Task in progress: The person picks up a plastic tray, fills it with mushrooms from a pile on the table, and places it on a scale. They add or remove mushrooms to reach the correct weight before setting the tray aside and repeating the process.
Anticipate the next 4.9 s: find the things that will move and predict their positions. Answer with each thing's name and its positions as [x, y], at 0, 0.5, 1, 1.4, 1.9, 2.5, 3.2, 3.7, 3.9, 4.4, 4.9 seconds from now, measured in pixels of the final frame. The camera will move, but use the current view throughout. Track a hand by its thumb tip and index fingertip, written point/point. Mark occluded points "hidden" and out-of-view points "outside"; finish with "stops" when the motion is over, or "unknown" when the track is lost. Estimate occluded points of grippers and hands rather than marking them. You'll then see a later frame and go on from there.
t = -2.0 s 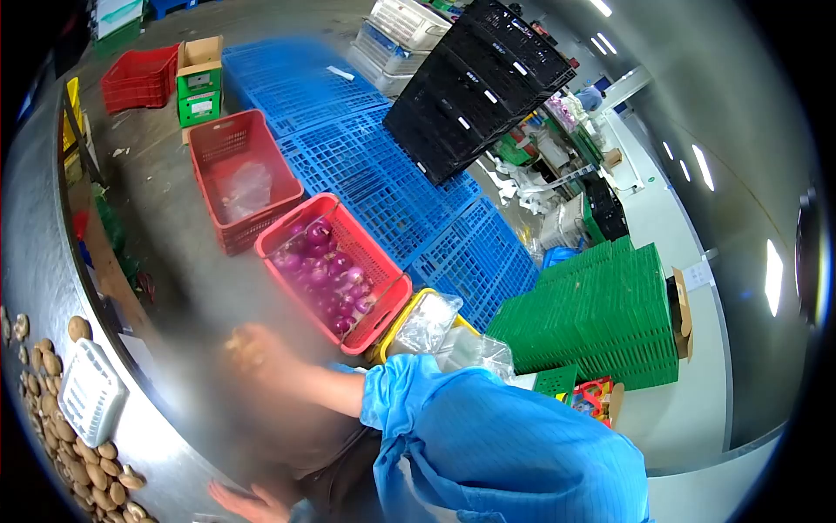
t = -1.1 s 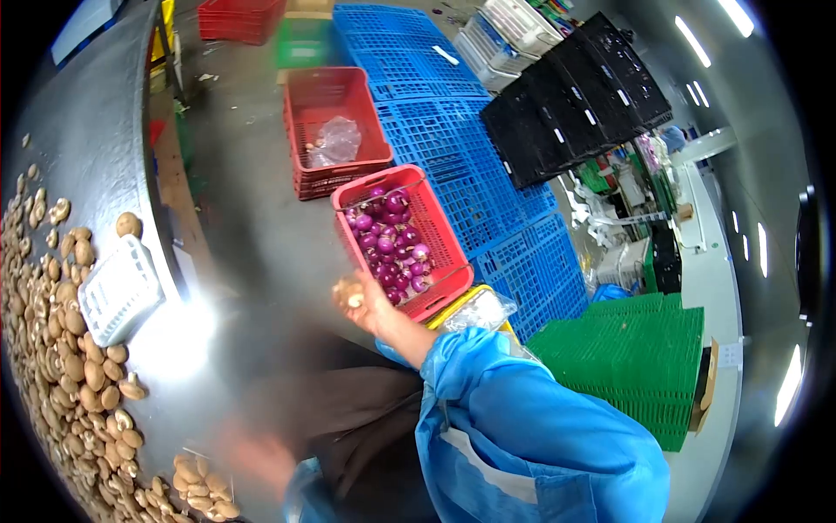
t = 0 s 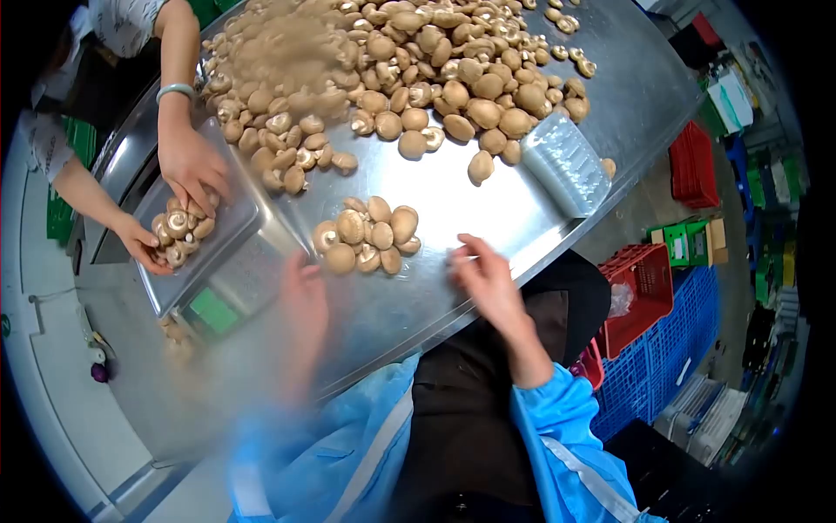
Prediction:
clear plastic tray: [366, 238] [378, 241] [301, 228] [206, 231] [189, 214] stops
clear plastic tray: hidden hidden hidden hidden hidden hidden hidden [572, 166] [582, 168] [467, 238] [456, 113]
left hand: [318, 284]/[304, 253] [333, 263]/[327, 243] [266, 278]/[256, 254] [185, 277]/[179, 259] [162, 312]/[156, 302] [177, 305]/[170, 293] [359, 282]/[362, 267] [403, 291]/[403, 268] [414, 263]/[400, 228] [434, 250]/[432, 239] [418, 124]/[424, 117]
right hand: [461, 259]/[462, 243] [434, 253]/[437, 243] [366, 223]/[369, 208] [239, 215]/[245, 200] [464, 162]/[473, 120] [576, 198]/[593, 154] [567, 205]/[596, 159] [586, 203]/[602, 177] [592, 208]/[585, 189] [514, 251]/[510, 235] [499, 128]/[495, 124]

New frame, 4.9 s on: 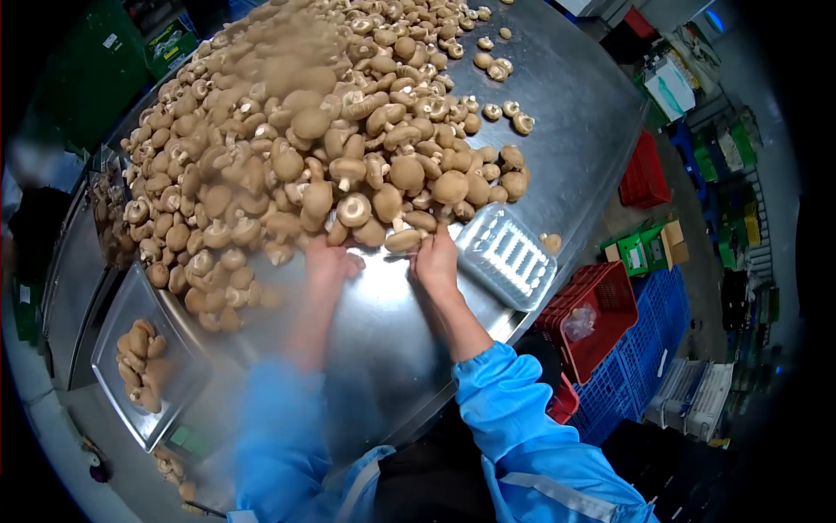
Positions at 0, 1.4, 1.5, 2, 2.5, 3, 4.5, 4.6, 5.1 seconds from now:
clear plastic tray: [379, 225] [309, 395] [292, 406] [177, 424] [130, 389] stops
left hand: [340, 245]/[346, 233] [296, 411]/[281, 384] [283, 422]/[269, 394] [206, 445]/[189, 420] [150, 412]/[140, 396] [140, 447]/[128, 436] [188, 442]/[152, 428] [229, 450]/[196, 434] [347, 460]/[339, 439]
right hand: [428, 235]/[423, 229] [380, 373]/[366, 349] [366, 378]/[349, 352] [240, 389]/[225, 362] [175, 370]/[166, 344] [358, 398]/[343, 378] [317, 388]/[302, 375] [366, 357]/[354, 337] [414, 310]/[424, 281]

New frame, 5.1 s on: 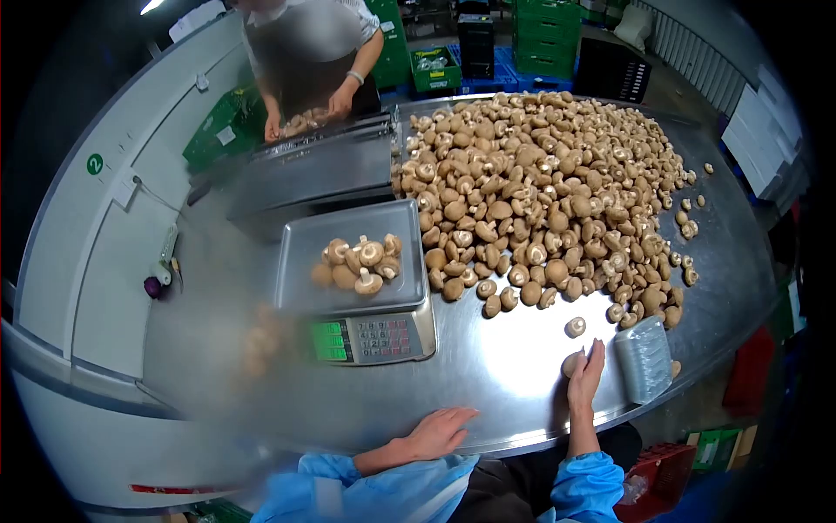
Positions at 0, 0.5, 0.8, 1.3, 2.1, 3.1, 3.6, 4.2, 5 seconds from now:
clear plastic tray: hidden hidden hidden hidden [639, 357] [520, 400] [507, 371] [546, 274] [485, 282]
left hand: [465, 433]/[476, 412] [472, 437]/[483, 420] [471, 433]/[482, 418] [470, 430]/[482, 418] [478, 429]/[489, 418] [517, 365]/[520, 338] [474, 366]/[477, 358] [516, 273]/[523, 265] [437, 300]/[441, 286]
right hand: [584, 355]/[597, 341] [566, 372]/[594, 347] [566, 372]/[588, 348] [565, 369]/[586, 345] [639, 371]/[666, 348] [534, 425]/[513, 396] [540, 383]/[540, 371] [581, 283]/[573, 283] [538, 295]/[532, 282]

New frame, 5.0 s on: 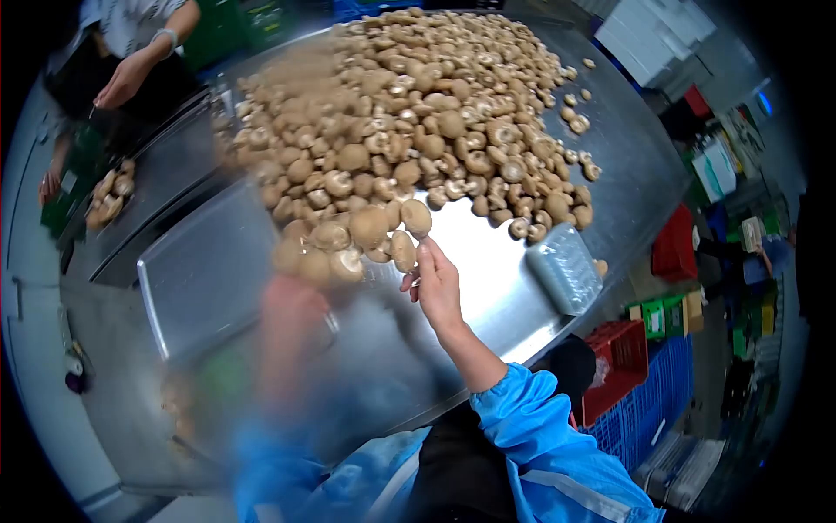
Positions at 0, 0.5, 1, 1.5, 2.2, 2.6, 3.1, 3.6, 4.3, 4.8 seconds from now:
clear plastic tray: [355, 248] [234, 277] stops
mushroom with pale underside: hidden hidden [299, 243] [274, 270] [254, 294] stops
round brown mushroom: hidden hidden hidden hidden hidden [308, 227] [209, 303] [213, 289] stops
left hand: [309, 288]/[309, 270] [204, 314]/[205, 308] [196, 318]/[185, 285] [182, 292]/[169, 269] [181, 300]/[166, 280] [161, 319]/[149, 301] [188, 306]/[177, 275] [198, 293]/[182, 266] [181, 348]/[174, 323] [372, 353]/[375, 328]
right hand: [424, 246]/[412, 231] [288, 280]/[289, 254] [303, 257]/[301, 223] [280, 289]/[266, 255] [307, 239]/[291, 221] [307, 235]/[299, 221] [207, 300]/[212, 288] [405, 251]/[400, 222] [569, 305]/[596, 265] [573, 305]/[597, 275]

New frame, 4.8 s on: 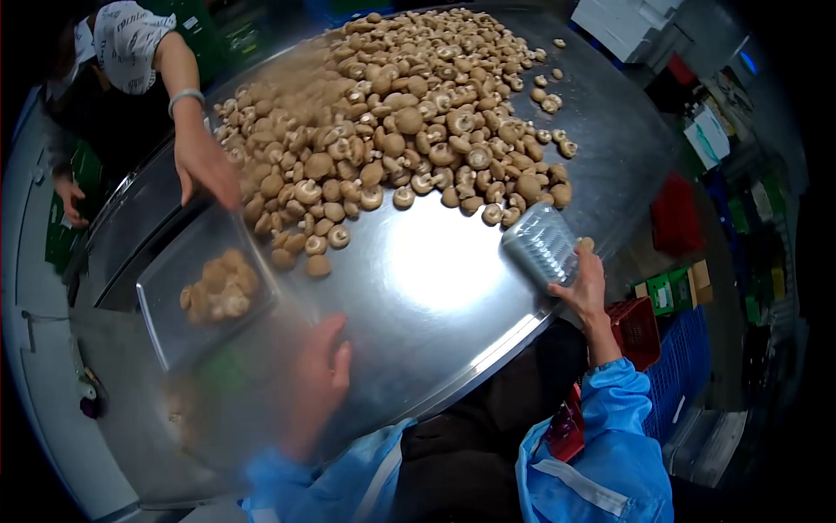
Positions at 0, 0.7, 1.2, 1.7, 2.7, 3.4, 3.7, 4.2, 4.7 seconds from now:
clear plastic tray: [543, 246] [404, 320] [352, 255] [349, 206] [244, 277] [204, 282] stops
mushroom with pale underside: hidden hidden hidden hidden hidden [280, 263] [282, 281] [203, 266] [203, 266]
left hand: [339, 347]/[339, 322] [347, 326]/[351, 319] [329, 286]/[325, 279] [325, 228]/[316, 216] [215, 316]/[209, 293] [237, 319]/[210, 300] [239, 316]/[216, 299] [199, 304]/[180, 285] [200, 280]/[180, 260]
right hand: [557, 286]/[578, 251] [425, 293]/[415, 285] [390, 249]/[385, 241] [386, 197]/[376, 194] [285, 261]/[278, 254] [269, 281]/[277, 247] [273, 299]/[281, 267] [242, 314]/[221, 285] [245, 294]/[227, 265]

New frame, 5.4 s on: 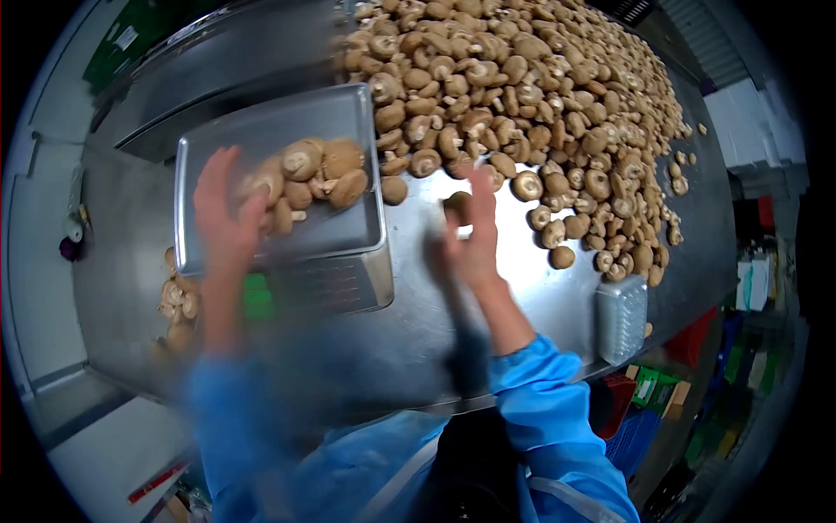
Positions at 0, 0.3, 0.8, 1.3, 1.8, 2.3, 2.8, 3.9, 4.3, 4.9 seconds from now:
clear plastic tray: hidden hidden hidden hidden [621, 312] [623, 309] [586, 352] [545, 259] [556, 185] [549, 214]
round brown mushroom: [484, 211] [485, 211] [485, 219] [475, 267] [475, 267] [488, 259] [542, 198] [542, 198] [542, 198] hidden
left hand: [259, 189]/[235, 152] [185, 218]/[178, 196] [210, 219]/[201, 191] [288, 273]/[288, 239] [497, 377]/[510, 362] [505, 310]/[514, 295] [509, 330]/[513, 295] [517, 256]/[509, 243] [520, 178]/[525, 169] [506, 219]/[508, 195]
right hand: [457, 213]/[462, 170] [486, 235]/[488, 196] [473, 240]/[483, 204] [570, 276]/[595, 249] [611, 334]/[646, 313] [610, 336]/[649, 311] [571, 364]/[603, 324] [579, 265]/[575, 256] [588, 198]/[579, 195] [593, 244]/[584, 227]

